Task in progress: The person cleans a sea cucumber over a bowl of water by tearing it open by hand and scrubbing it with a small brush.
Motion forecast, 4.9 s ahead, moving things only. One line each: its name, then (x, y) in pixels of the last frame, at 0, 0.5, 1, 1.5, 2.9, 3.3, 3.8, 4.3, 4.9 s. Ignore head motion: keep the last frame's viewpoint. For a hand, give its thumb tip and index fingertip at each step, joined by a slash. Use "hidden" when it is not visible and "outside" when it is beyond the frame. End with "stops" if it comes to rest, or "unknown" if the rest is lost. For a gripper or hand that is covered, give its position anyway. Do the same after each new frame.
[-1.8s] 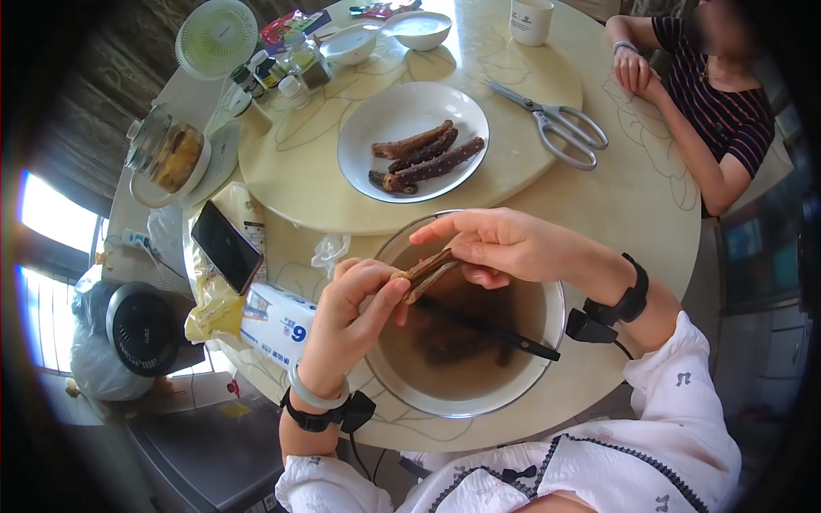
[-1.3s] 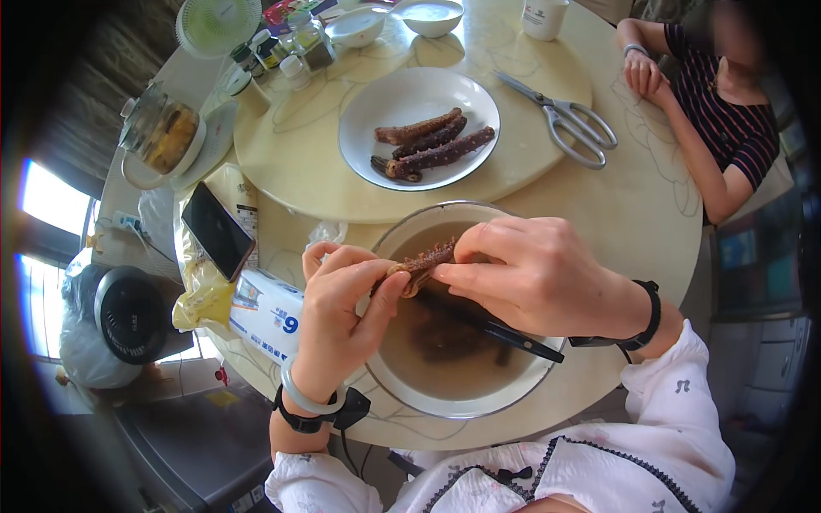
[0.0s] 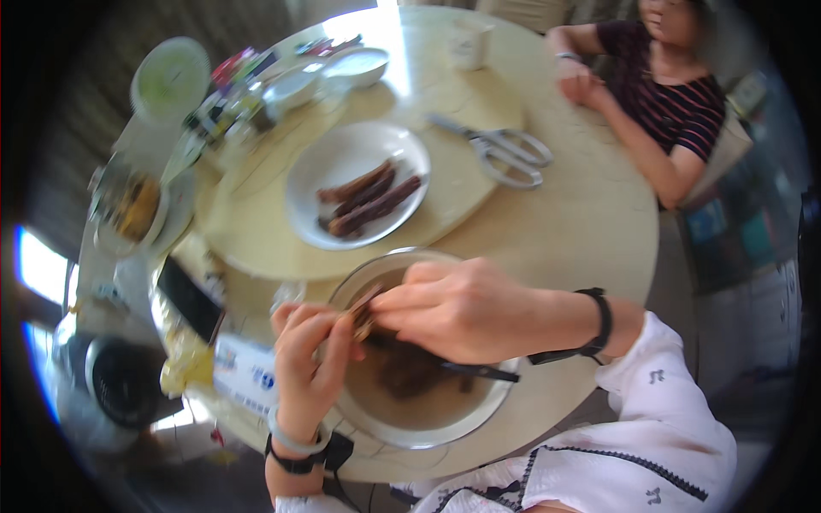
small dark spiky sea cucumber: (363, 312) (355, 330) (364, 332) (404, 320) (400, 320) (400, 315) (394, 329) (393, 324) (391, 321)
left hand: (345, 316)/(351, 334) (355, 334)/(354, 332) (359, 338)/(354, 328) (381, 341)/(383, 322) (377, 337)/(379, 312) (388, 339)/(382, 310) (393, 340)/(382, 326) (372, 337)/(381, 316) (395, 346)/(383, 303)
right hand: (413, 330)/(387, 319) (369, 334)/(367, 306) (385, 334)/(398, 320) (434, 312)/(440, 307) (420, 314)/(428, 305) (430, 312)/(425, 302) (408, 319)/(415, 312) (415, 318)/(416, 308) (411, 314)/(410, 306)

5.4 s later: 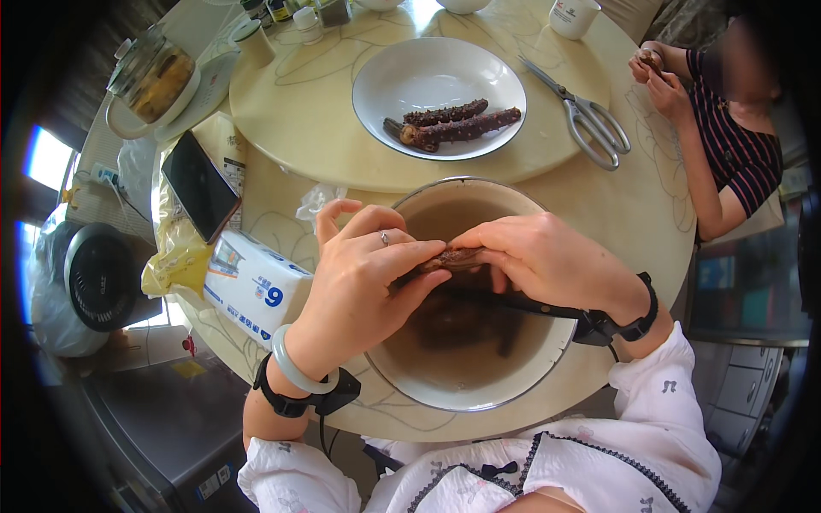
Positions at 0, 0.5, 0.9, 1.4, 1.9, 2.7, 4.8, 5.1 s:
left hand: (434, 274)/(440, 243) (428, 272)/(430, 248) (435, 266)/(438, 247) (428, 274)/(437, 245) (440, 281)/(437, 259) (425, 272)/(432, 256) (429, 278)/(422, 256) (435, 276)/(444, 245)
right hand: (487, 256)/(463, 243) (484, 264)/(455, 241) (461, 271)/(460, 244) (478, 254)/(475, 242) (462, 279)/(476, 256) (466, 273)/(463, 247) (475, 262)/(466, 244) (475, 269)/(464, 254)

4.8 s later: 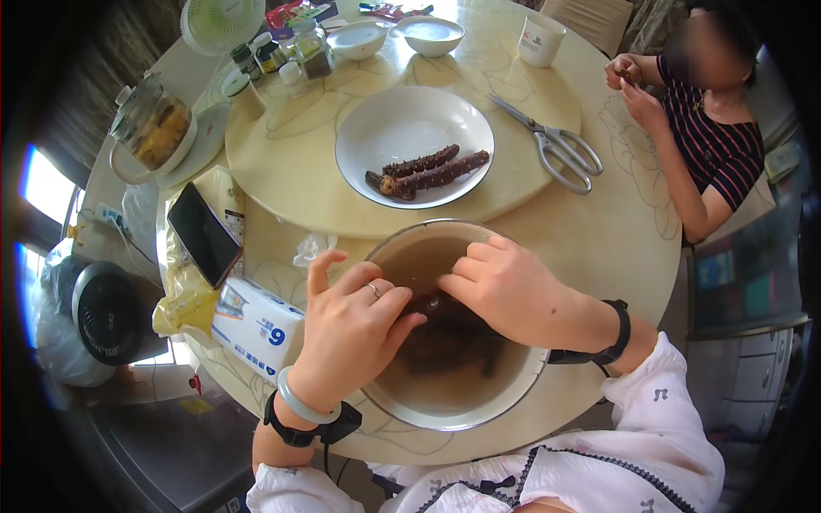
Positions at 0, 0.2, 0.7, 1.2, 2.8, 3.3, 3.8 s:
left hand: (416, 314)/(408, 294) (420, 312)/(426, 283) (424, 312)/(409, 302) (417, 307)/(410, 293) (415, 299)/(413, 283) stops

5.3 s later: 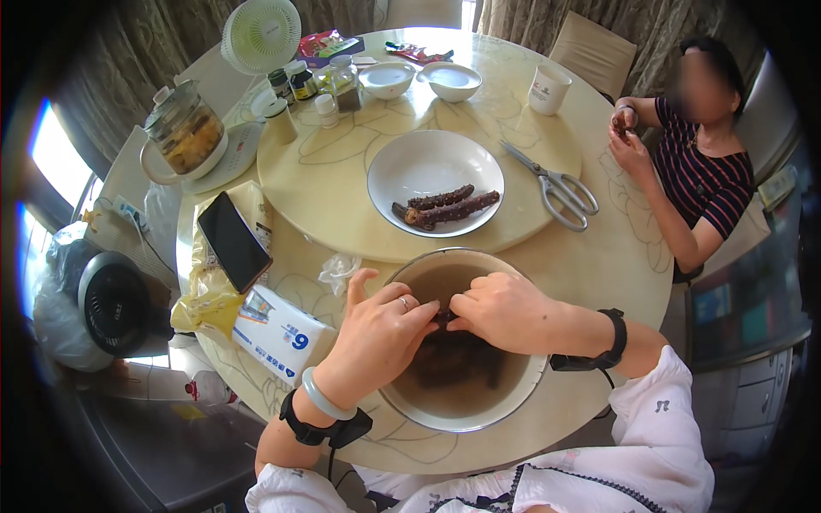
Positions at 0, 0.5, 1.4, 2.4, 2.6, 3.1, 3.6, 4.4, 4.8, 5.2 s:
small dark spiky sea cucumber: (444, 317) (445, 314) (472, 182) (450, 159) stops
small black brush: (494, 342) (494, 342) (494, 342) (474, 301) (484, 294) (497, 289) (499, 292) (494, 297) (483, 314) (483, 309)
brown slit sea cucumber: hidden hidden hidden hidden hidden hidden (441, 328) (434, 334) (421, 339) (424, 337)
left hand: (434, 320)/(429, 308) (441, 325)/(441, 300) (442, 329)/(438, 301) (433, 328)/(439, 316) (432, 342)/(435, 328) (417, 348)/(418, 328) (430, 348)/(440, 315) (426, 344)/(432, 329) (425, 336)/(422, 330) (426, 337)/(421, 333)
right hand: (454, 325)/(470, 314) (460, 313)/(457, 304) (491, 192)/(486, 172) (515, 312)/(515, 300) (521, 302)/(529, 294) (529, 297)/(535, 294) (528, 295)/(526, 292) (530, 309)/(508, 291) (537, 344)/(490, 320) (528, 347)/(490, 319)

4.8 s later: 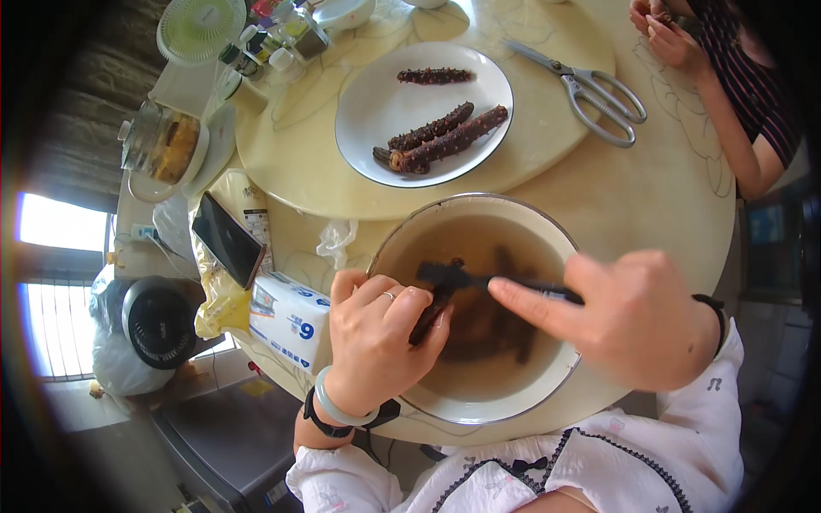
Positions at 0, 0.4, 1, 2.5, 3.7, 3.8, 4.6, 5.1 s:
small black brush: (498, 282) (500, 273) (500, 278) (520, 250) (497, 290) (493, 292) (496, 288) (502, 282)
right hand: (572, 313)/(508, 288) (561, 316)/(511, 283) (567, 316)/(517, 280) (588, 288)/(533, 257) (566, 330)/(519, 292) (571, 336)/(523, 298) (571, 337)/(520, 300) (564, 317)/(519, 283)

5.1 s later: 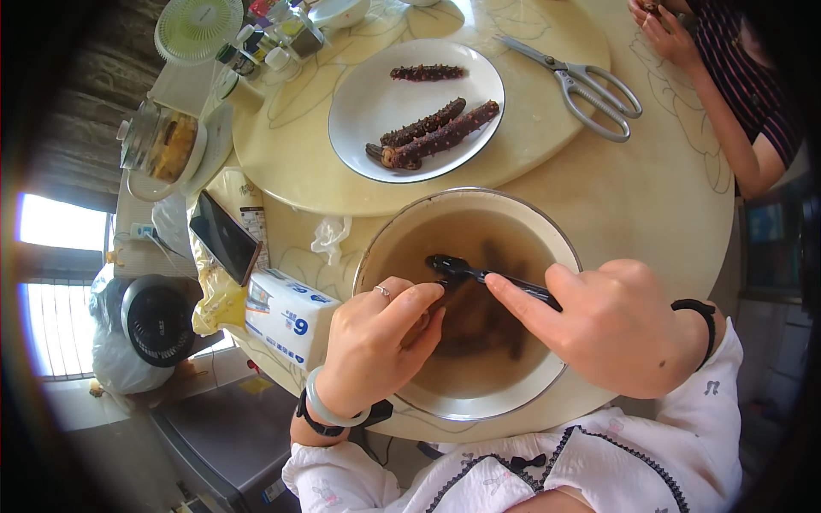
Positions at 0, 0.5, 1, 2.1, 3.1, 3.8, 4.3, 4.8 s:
small black brush: (494, 278) (509, 264) (495, 284) (526, 279) (525, 282) (520, 340) (525, 344) (527, 334)
brown slit sea cucumber: (425, 312) (426, 303) (410, 308) (447, 294) (449, 304) (465, 314) (465, 306) (460, 295)
left hand: (437, 311)/(431, 295) (439, 313)/(418, 294) (433, 306)/(404, 298) (454, 294)/(430, 281) (456, 329)/(443, 261) (473, 349)/(468, 268) (475, 362)/(467, 268) (475, 358)/(461, 262)
right hand: (558, 314)/(512, 279) (561, 300)/(520, 260) (556, 327)/(520, 286) (574, 324)/(555, 284) (569, 312)/(541, 286) (581, 360)/(537, 333) (593, 362)/(539, 341) (591, 356)/(535, 337)

